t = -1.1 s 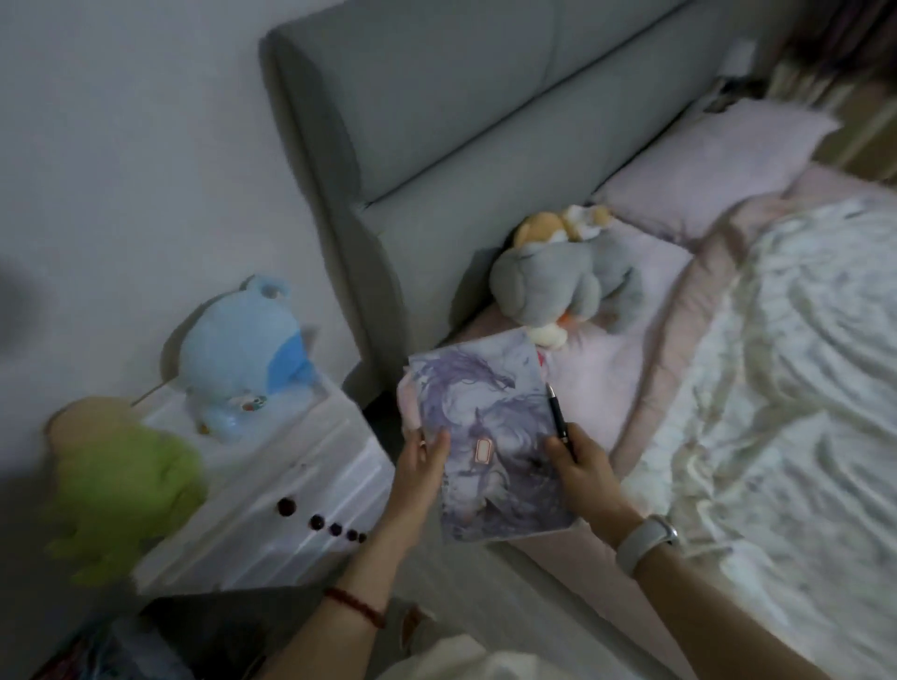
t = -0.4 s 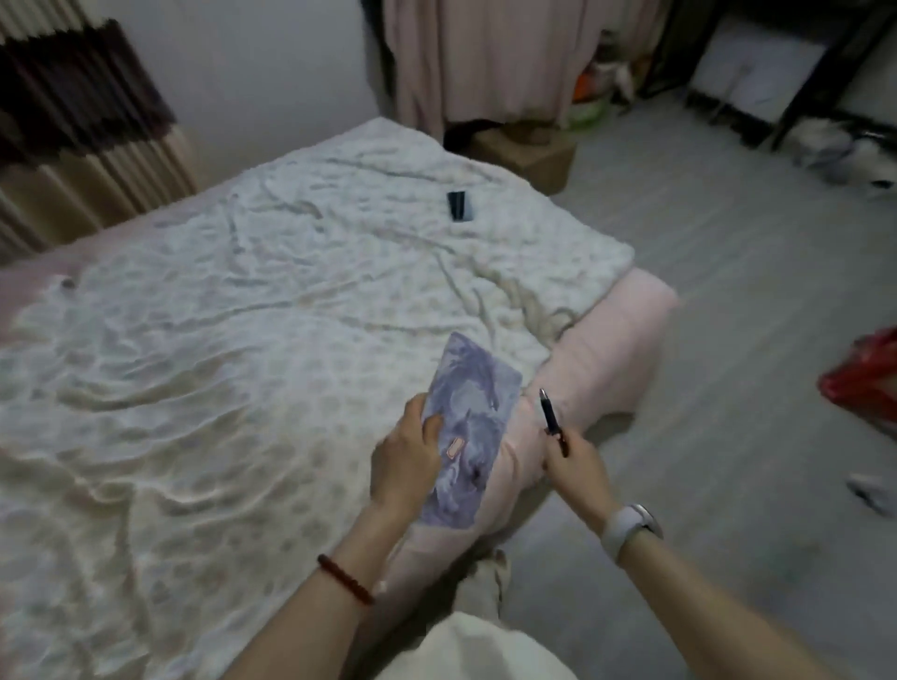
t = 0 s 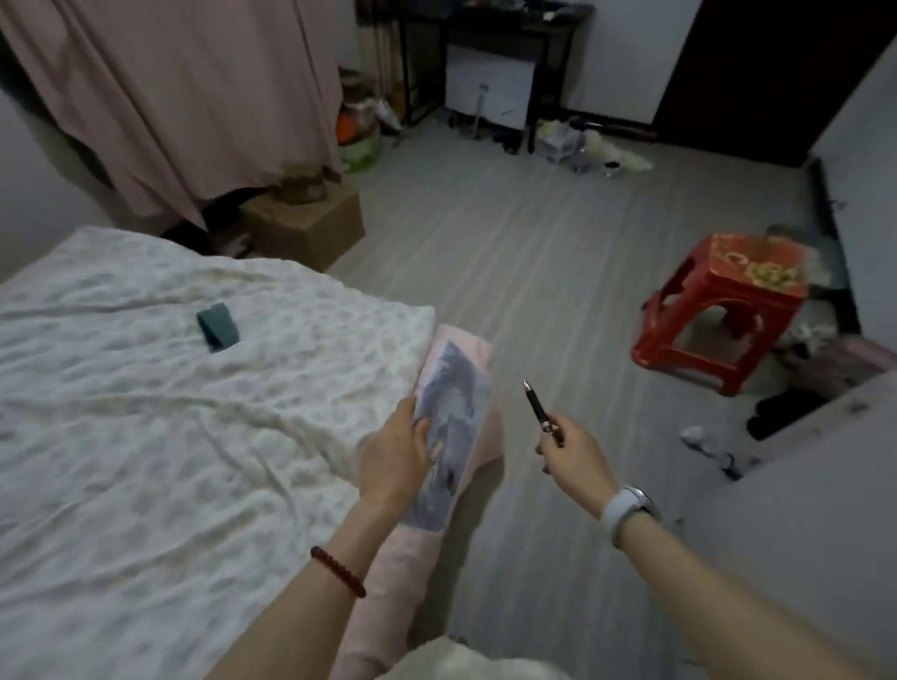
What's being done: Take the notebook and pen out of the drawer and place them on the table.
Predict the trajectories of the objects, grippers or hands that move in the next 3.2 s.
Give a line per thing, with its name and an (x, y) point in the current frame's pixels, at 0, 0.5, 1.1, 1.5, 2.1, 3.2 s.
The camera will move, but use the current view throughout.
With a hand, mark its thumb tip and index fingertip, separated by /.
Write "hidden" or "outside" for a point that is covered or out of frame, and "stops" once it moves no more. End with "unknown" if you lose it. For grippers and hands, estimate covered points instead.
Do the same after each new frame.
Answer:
purple illustrated notebook: (450, 432) (582, 211) (521, 92) (493, 46) (444, 1) outside
black and silver pen: (544, 416) (642, 217) (566, 94) (527, 53) (466, 2) (437, 2)
left hand: (422, 415)/(420, 414) (573, 197)/(565, 196) (512, 78)/(507, 81) (485, 36)/(482, 39) outside outside
right hand: (544, 432)/(537, 430) (644, 225)/(636, 222) (568, 95)/(560, 96) (529, 54)/(525, 55) (466, 1)/(465, 3) (434, 1)/outside

